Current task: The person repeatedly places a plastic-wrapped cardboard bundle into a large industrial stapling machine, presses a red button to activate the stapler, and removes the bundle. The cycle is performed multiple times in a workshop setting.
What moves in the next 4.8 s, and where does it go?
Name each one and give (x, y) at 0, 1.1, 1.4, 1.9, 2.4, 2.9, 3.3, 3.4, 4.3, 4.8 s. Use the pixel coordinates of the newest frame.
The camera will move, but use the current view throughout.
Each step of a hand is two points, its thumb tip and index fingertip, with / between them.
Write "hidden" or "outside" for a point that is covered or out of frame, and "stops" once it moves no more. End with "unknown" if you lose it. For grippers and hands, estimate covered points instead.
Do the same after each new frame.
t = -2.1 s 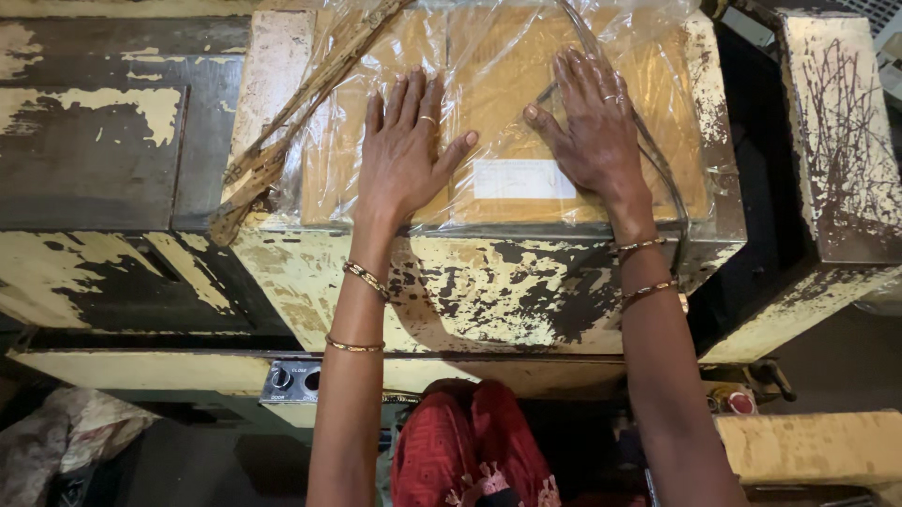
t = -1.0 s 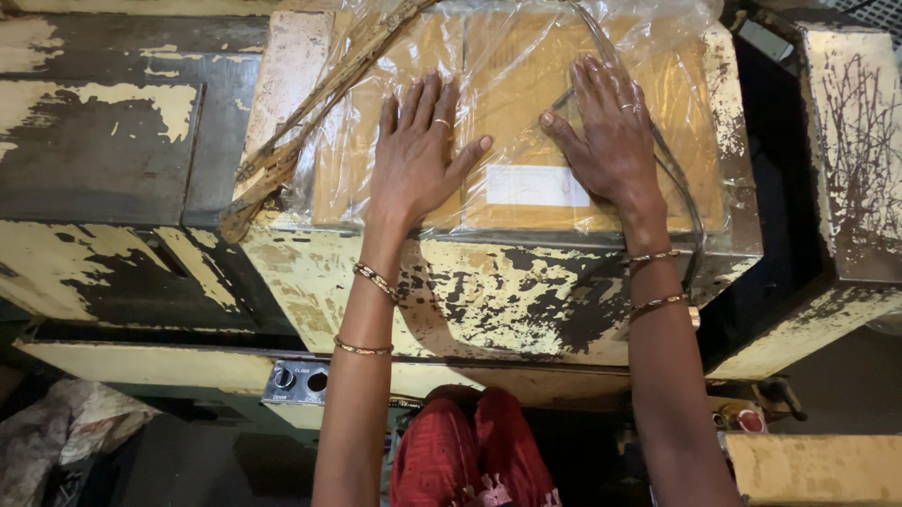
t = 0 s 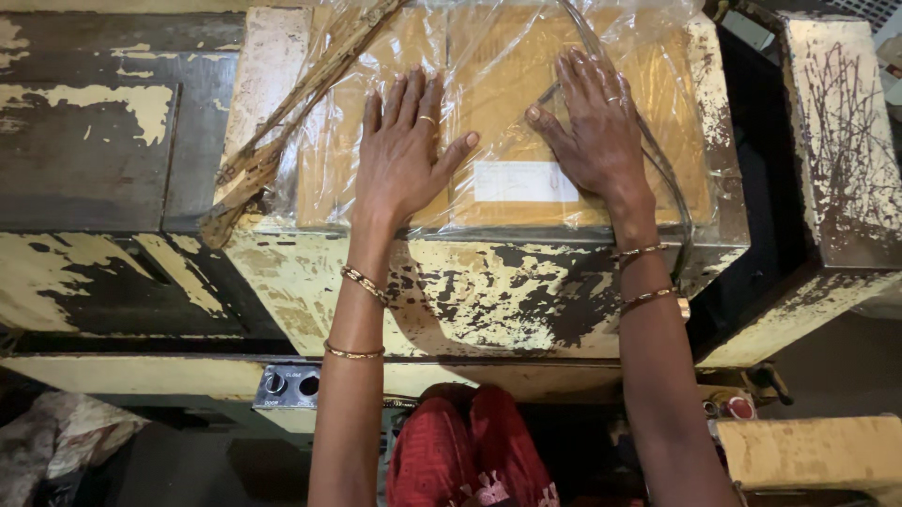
sliding machine door with plastic-wrapped cardboard cover: (493, 163) (493, 163) (493, 163) (493, 163) (493, 163) (493, 163) (493, 163) (493, 163) (463, 166) (487, 168)
left hand: (476, 135)/(431, 74) (476, 133)/(434, 72) (476, 132)/(435, 73) (476, 133)/(435, 74) (476, 133)/(436, 71) (476, 131)/(434, 69) (479, 142)/(444, 86) (477, 136)/(442, 78) (682, 318)/(673, 318) (687, 313)/(684, 323)
right hand: (529, 113)/(564, 57) (531, 112)/(564, 56) (531, 111)/(564, 56) (530, 113)/(563, 55) (530, 113)/(567, 56) (530, 114)/(564, 60) (680, 192)/(669, 178) (723, 299)/(715, 285) outside/(781, 475) (797, 482)/(822, 476)

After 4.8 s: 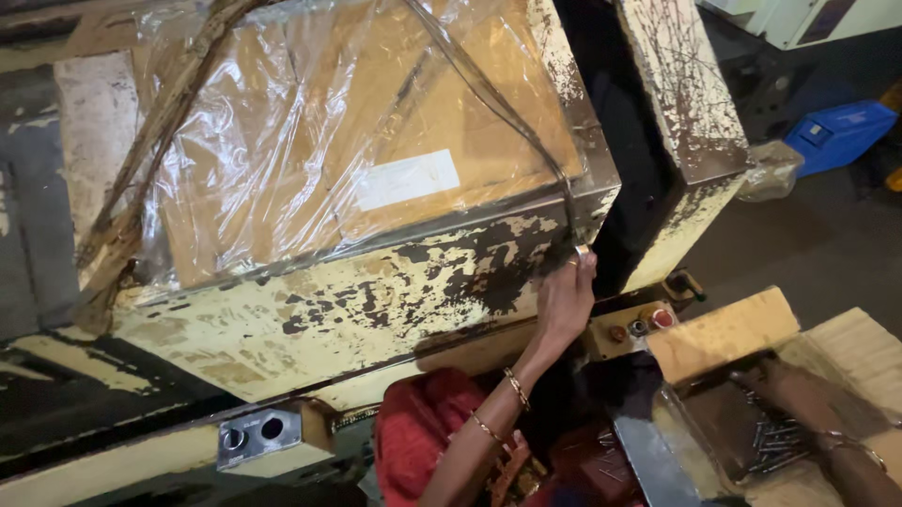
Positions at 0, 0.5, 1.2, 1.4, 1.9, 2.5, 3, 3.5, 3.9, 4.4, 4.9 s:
sliding machine door with plastic-wrapped cardboard cover: (369, 172) (235, 191) (277, 185) (276, 195) (235, 201) (242, 173) (246, 163) (269, 162) (281, 157) (285, 147) (302, 139)
metal pin: hidden hidden (689, 249) (657, 255) (499, 200) (443, 132) (446, 126) (453, 132) (447, 127) (445, 121) (437, 123)
metal pin: hidden hidden (494, 120) (494, 120) (494, 120) (444, 121) (443, 120) (445, 121) (462, 131) (464, 119) (452, 121)
left hand: (587, 259)/(590, 268) (467, 282)/(478, 312) (413, 293)/(431, 328) (428, 293)/(442, 327) (430, 302)/(436, 317) (428, 309)/(434, 328) (425, 307)/(433, 324) (422, 315)/(432, 329) stops
right hand: (726, 375)/(744, 362) (762, 353)/(773, 345) (684, 277)/(662, 271) (643, 273)/(621, 276) (498, 195)/(483, 198) (434, 125)/(431, 127) (450, 118)/(442, 117) (449, 120)/(441, 116) (466, 125)/(451, 125) (459, 112)/(446, 118) (446, 114)/(433, 121)

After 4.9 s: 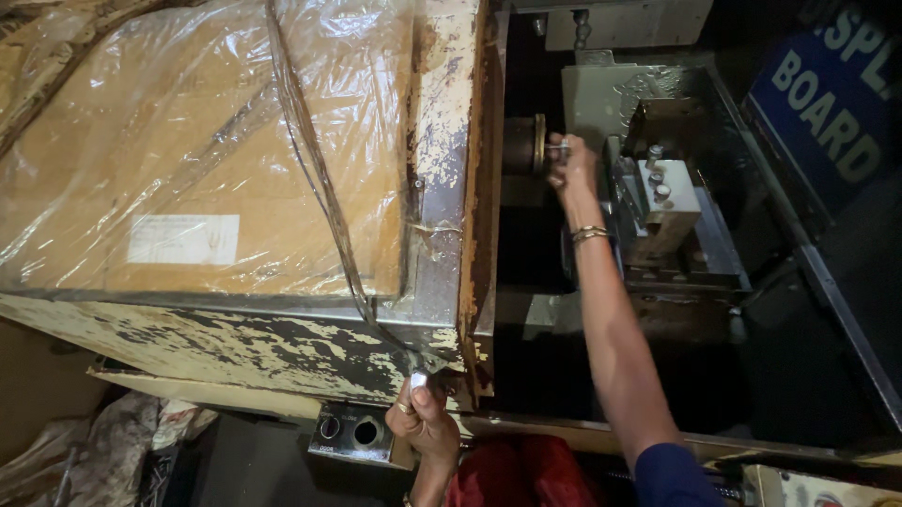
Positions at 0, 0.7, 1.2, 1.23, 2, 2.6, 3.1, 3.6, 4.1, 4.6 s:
sliding machine door with plastic-wrapped cardboard cover: (218, 206) (176, 242) (189, 337) (189, 337) (189, 337) (189, 337) (457, 277) (484, 296) (457, 263) (466, 239)
metal pin: (555, 146) (562, 150) (560, 156) (559, 157) (555, 165) (565, 158) (565, 158) hidden hidden hidden
metal pin: (565, 152) (576, 163) (575, 170) (574, 170) (572, 181) (605, 274) outside outside outside outside
left hand: (416, 387)/(438, 395) (430, 374)/(439, 393) (350, 418)/(330, 413) (342, 424)/(327, 416) (328, 425)/(321, 423) (417, 399)/(420, 399) (439, 386)/(436, 389) (616, 420)/(597, 434) (729, 444)/(686, 447) (696, 436)/(676, 432)
right hand: (576, 135)/(558, 140) (563, 151)/(562, 151) (585, 153)/(573, 153) (580, 155)/(571, 154) (555, 169)/(561, 154) (579, 274)/(590, 250) outside outside outside outside

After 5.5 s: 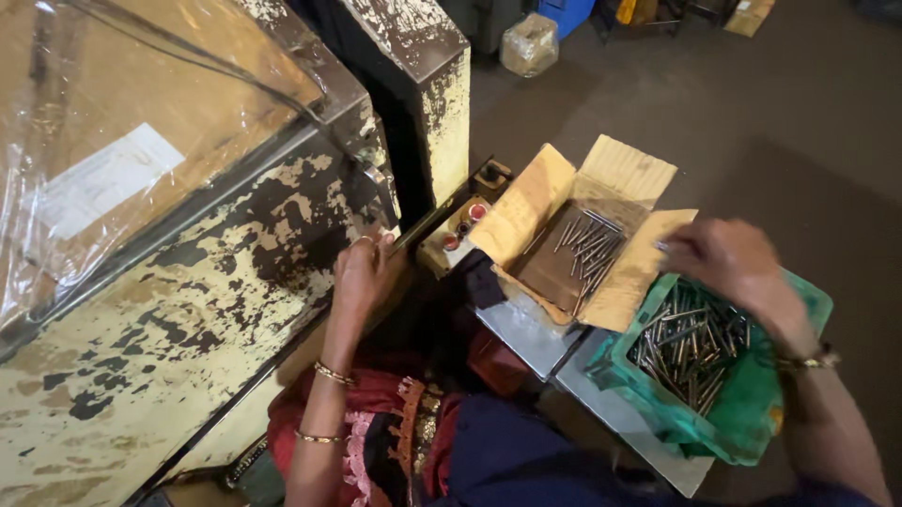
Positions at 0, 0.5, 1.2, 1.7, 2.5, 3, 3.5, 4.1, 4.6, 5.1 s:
left hand: (386, 240)/(375, 259) (321, 246)/(282, 216) (32, 168)/outside (34, 167)/outside (32, 165)/outside stops
right hand: (665, 266)/(669, 243) (483, 225)/(498, 214) (79, 113)/(38, 32) (79, 119)/(42, 41) stops

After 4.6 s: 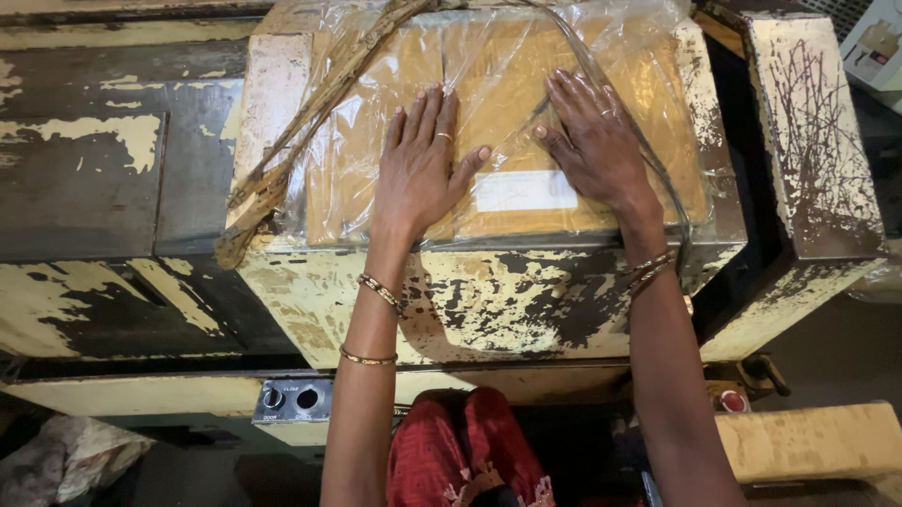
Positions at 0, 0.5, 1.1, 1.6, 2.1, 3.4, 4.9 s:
left hand: (488, 148)/(447, 92) (488, 150)/(446, 94) (486, 148)/(447, 96) (487, 148)/(446, 94) (486, 148)/(446, 93) (486, 148)/(447, 94) (484, 182)/(473, 147)
right hand: (536, 130)/(549, 79) (534, 133)/(549, 78) (532, 135)/(549, 80) (533, 134)/(549, 81) (535, 134)/(550, 80) (536, 133)/(552, 79) (836, 465)/(852, 470)

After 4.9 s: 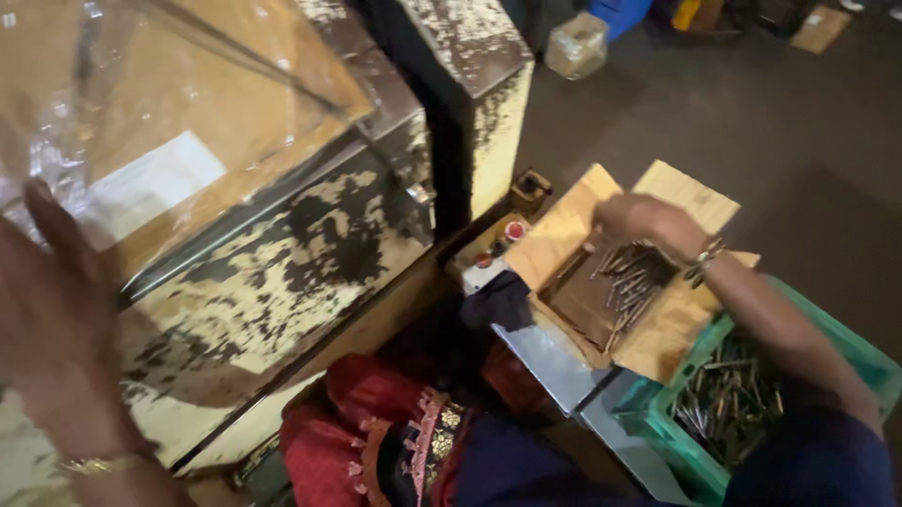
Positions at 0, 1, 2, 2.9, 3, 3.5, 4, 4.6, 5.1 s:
sliding machine door with plastic-wrapped cardboard cover: (162, 190) (169, 181) (42, 287) outside outside outside outside outside outside
metal pin: hidden hidden (173, 132) (173, 132) (172, 122) (191, 114) (202, 121) (208, 119) (218, 127)
metal pin: hidden (568, 272) (567, 214) (216, 144) (204, 135) (227, 123) (185, 125) (170, 120) hidden
left hand: (73, 222)/(10, 187) (438, 195)/(451, 218) (161, 400)/(189, 399) (215, 358)/(248, 365) (213, 361)/(246, 368) (211, 371)/(255, 377) (211, 371)/(251, 376) (222, 377)/(263, 381) (263, 361)/(270, 372)
right hand: (594, 244)/(605, 240) (579, 271)/(583, 269) (576, 204)/(567, 205) (199, 127)/(192, 135) (182, 119)/(171, 127) (222, 103)/(212, 108) (204, 104)/(193, 118) (184, 113)/(184, 114) (180, 139)/(186, 151)

